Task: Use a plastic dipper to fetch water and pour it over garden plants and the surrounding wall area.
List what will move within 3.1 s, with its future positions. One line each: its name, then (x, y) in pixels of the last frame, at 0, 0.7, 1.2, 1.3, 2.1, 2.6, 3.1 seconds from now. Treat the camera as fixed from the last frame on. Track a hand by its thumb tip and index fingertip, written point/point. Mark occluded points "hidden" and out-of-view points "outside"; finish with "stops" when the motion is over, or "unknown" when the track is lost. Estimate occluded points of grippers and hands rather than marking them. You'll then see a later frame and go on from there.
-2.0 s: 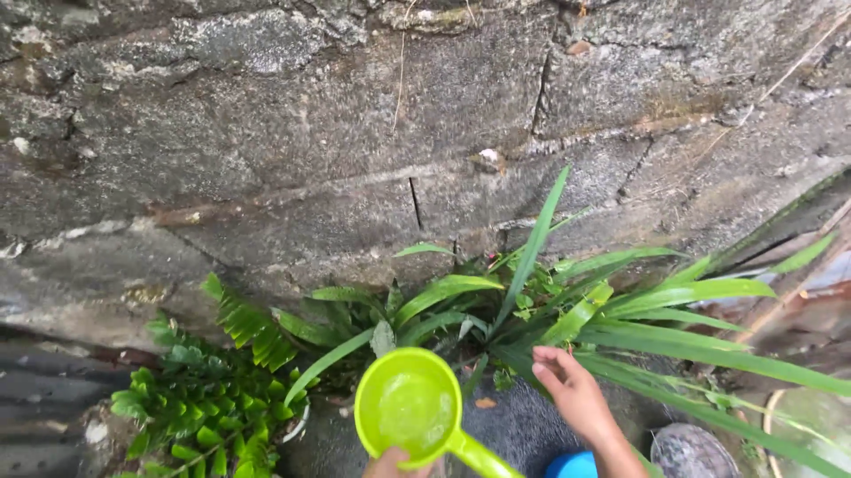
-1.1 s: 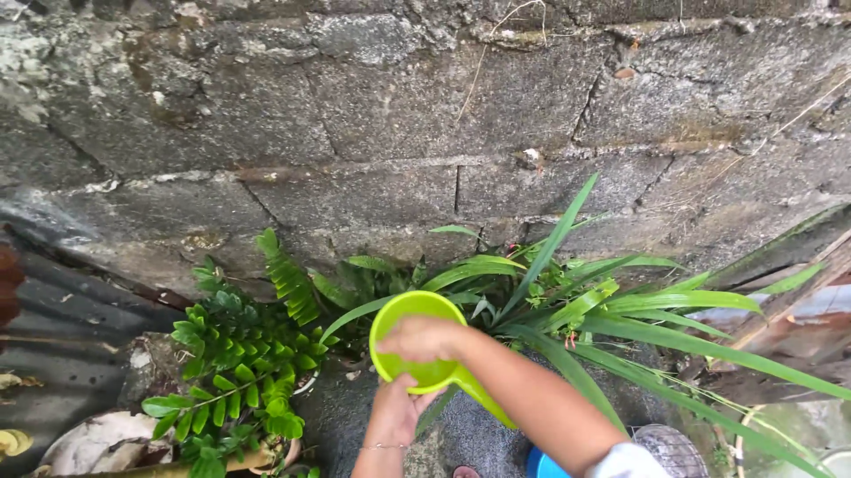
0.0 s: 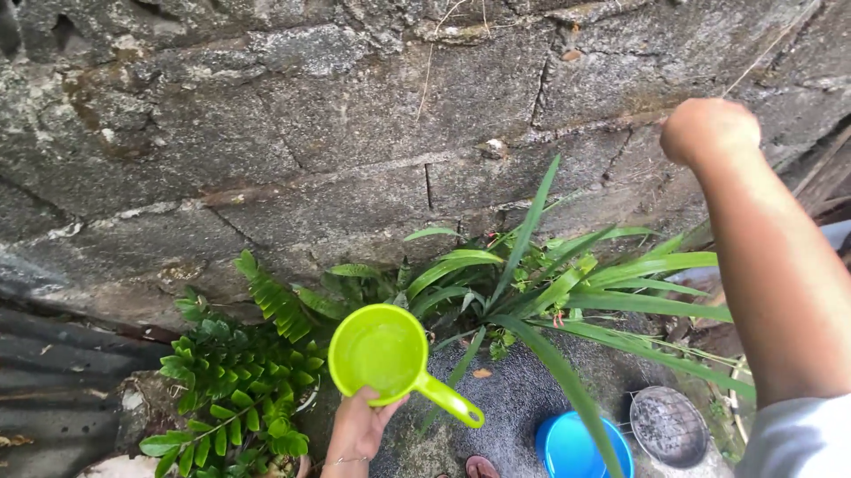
lime green plastic dipper: (380, 355) (412, 323) (353, 349) (349, 351) (393, 332) (399, 330) (379, 343)
left hand: (379, 393)/(373, 373) (413, 362)/(418, 343) (356, 386)/(342, 374) (352, 387)/(343, 373) (393, 368)/(383, 350) (401, 367)/(399, 347) (381, 380)/(371, 356)
right hand: (684, 133)/(693, 135) (382, 336)/(393, 338) (356, 251)/(362, 261) (384, 228)/(407, 238) (647, 175)/(664, 182) (390, 330)/(395, 334) (369, 304)/(375, 311)

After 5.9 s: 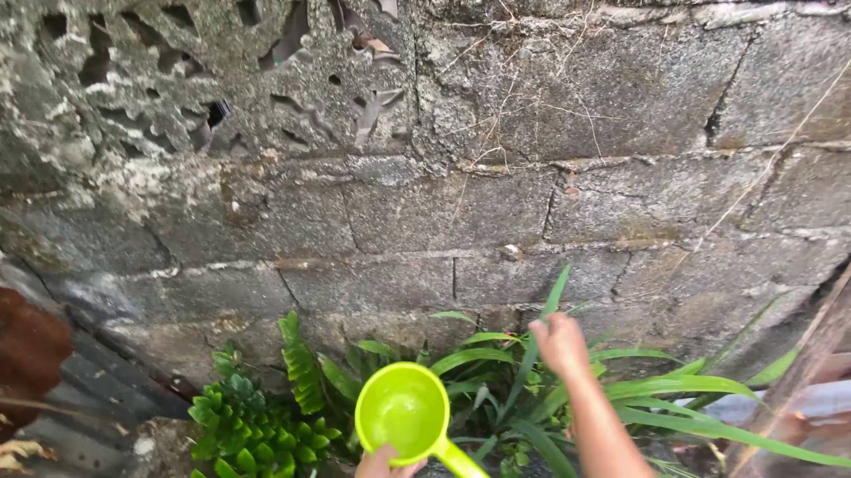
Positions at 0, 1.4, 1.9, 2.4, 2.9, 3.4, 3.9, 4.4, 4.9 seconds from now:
lime green plastic dipper: (403, 414) (394, 366) (387, 348) (406, 364) (398, 369) (395, 387) (372, 381) (369, 387) (390, 396)
right hand: (531, 321)/(544, 319) (407, 419)/(407, 414) (403, 404)/(402, 399) (418, 419)/(420, 412) (414, 427)/(420, 422) (416, 440)/(424, 437) (394, 434)/(399, 430) (387, 442)/(390, 435) (409, 455)/(414, 448)

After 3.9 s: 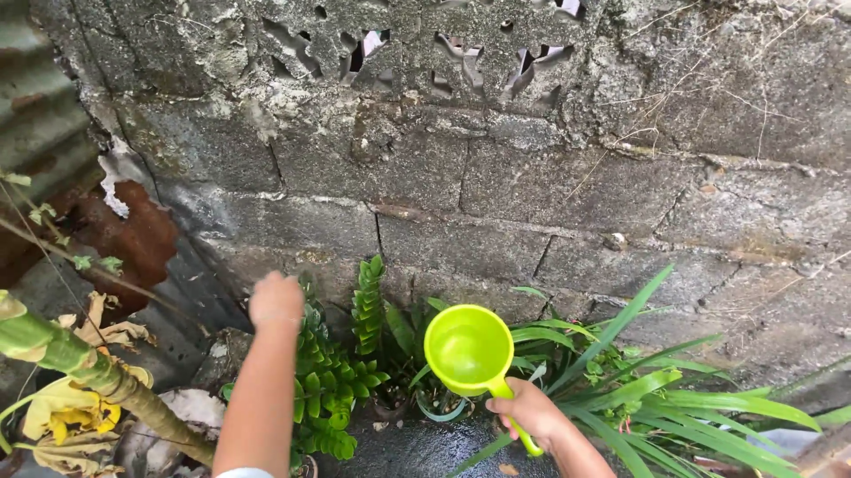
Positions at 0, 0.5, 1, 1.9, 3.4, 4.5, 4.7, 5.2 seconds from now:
lime green plastic dipper: (469, 349) (467, 354) (486, 368) (488, 366) (509, 366) (452, 343) (473, 362) (521, 367)
left hand: (290, 287)/(292, 289) (449, 333)/(441, 337) (510, 362)/(498, 374) (251, 309)/(251, 311) (415, 275)/(404, 286) (466, 333)/(460, 329) (488, 352)/(486, 362) (469, 281)/(480, 276)
right hand: (488, 406)/(493, 403) (482, 412)/(484, 406) (502, 429)/(505, 424) (508, 429)/(505, 421) (523, 429)/(525, 421) (473, 401)/(474, 394) (494, 422)/(494, 417) (529, 426)/(532, 422)

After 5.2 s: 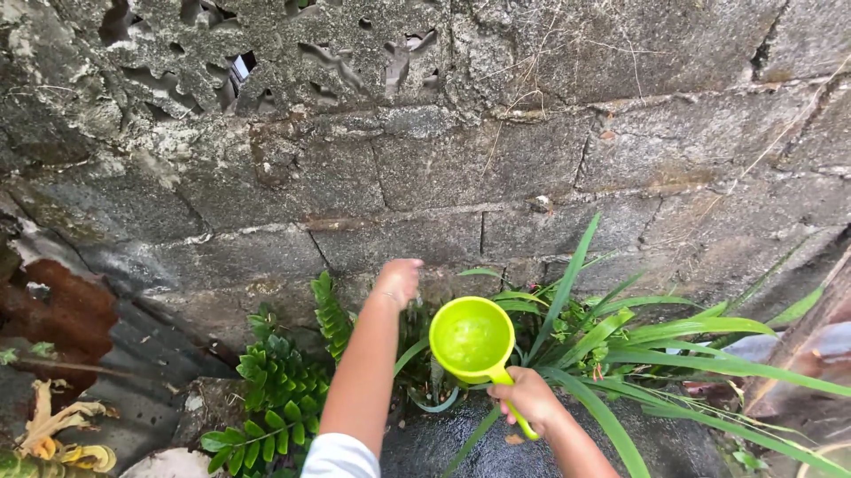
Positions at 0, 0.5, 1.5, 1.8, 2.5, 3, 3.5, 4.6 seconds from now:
lime green plastic dipper: (472, 340) (441, 335) (400, 352) (445, 346) (506, 318) (458, 333) (472, 348) (452, 339)
left hand: (413, 270)/(423, 263) (239, 278)/(241, 286) (416, 348)/(410, 355) (459, 304)/(454, 316) (335, 264)/(334, 266) (428, 292)/(424, 304) (490, 324)/(485, 341) (276, 303)/(271, 299)
right hand: (489, 393)/(492, 389) (463, 388)/(466, 387) (432, 403)/(437, 398) (466, 398)/(470, 394) (517, 372)/(517, 367) (478, 387)/(479, 382) (492, 401)/(496, 397) (474, 393)/(479, 391)

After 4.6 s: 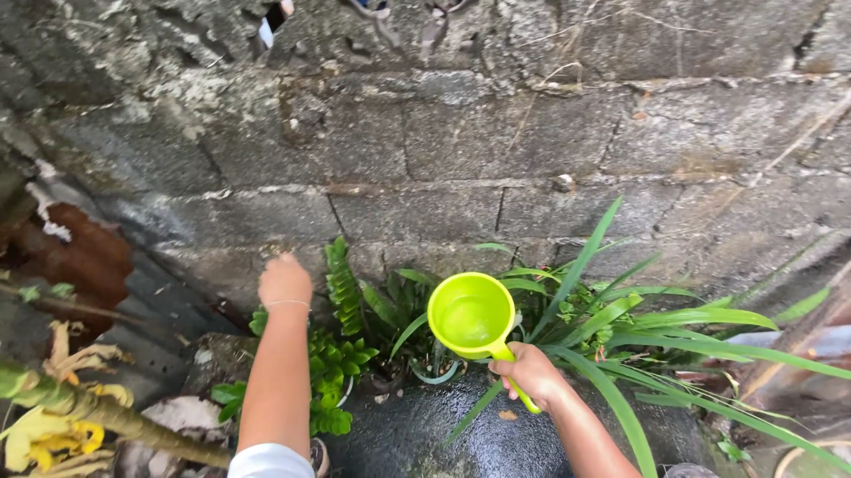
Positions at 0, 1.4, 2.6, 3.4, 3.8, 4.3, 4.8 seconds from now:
lime green plastic dipper: (471, 316) (433, 320) (619, 345) (648, 327) (618, 316) (612, 317) (641, 305)
left hand: (293, 270)/(288, 266) (272, 286)/(279, 287) (645, 263)/(632, 279) (564, 239)/(563, 243) (614, 284)/(605, 293) (638, 311)/(625, 320) (587, 207)/(594, 209)
right hand: (490, 369)/(495, 367) (458, 374)/(456, 366) (616, 405)/(622, 405) (641, 384)/(647, 384) (618, 371)/(623, 371) (615, 370)/(621, 370) (641, 360)/(643, 357)

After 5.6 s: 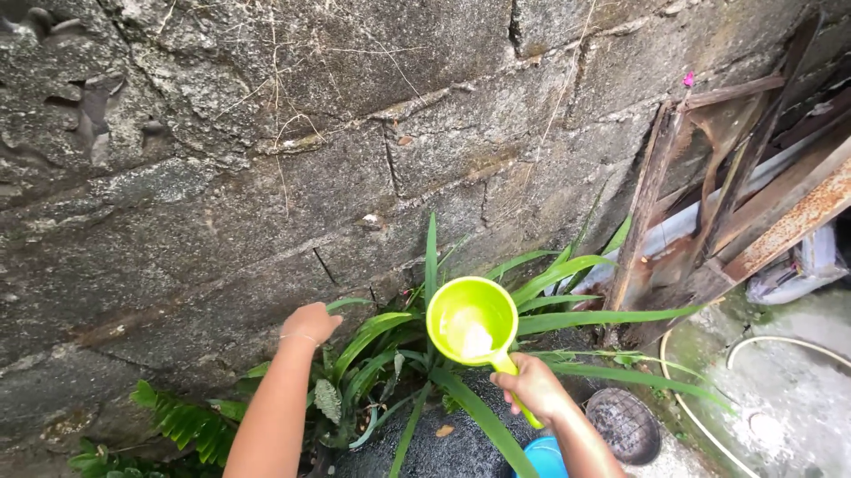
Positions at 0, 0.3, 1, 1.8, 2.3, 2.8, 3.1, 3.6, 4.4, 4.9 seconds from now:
lime green plastic dipper: (472, 321) (455, 332) (455, 349) (503, 317) (471, 323) (468, 347) (500, 350) (523, 343) (440, 358) (450, 360)
left hand: (340, 317)/(325, 326) (393, 302)/(383, 316) (478, 342)/(475, 347) (364, 248)/(364, 250) (318, 276)/(315, 287) (490, 359)/(479, 362) (513, 304)/(499, 309) (407, 269)/(406, 274) (310, 319)/(290, 321) (476, 366)/(463, 363)
right hand: (492, 379)/(494, 375) (475, 392)/(478, 388) (479, 404)/(483, 401) (517, 377)/(520, 374) (491, 387)/(489, 381) (491, 410)/(498, 407) (514, 410)/(521, 409) (533, 407)/(540, 404) (471, 418)/(475, 415) (478, 419)/(485, 418)

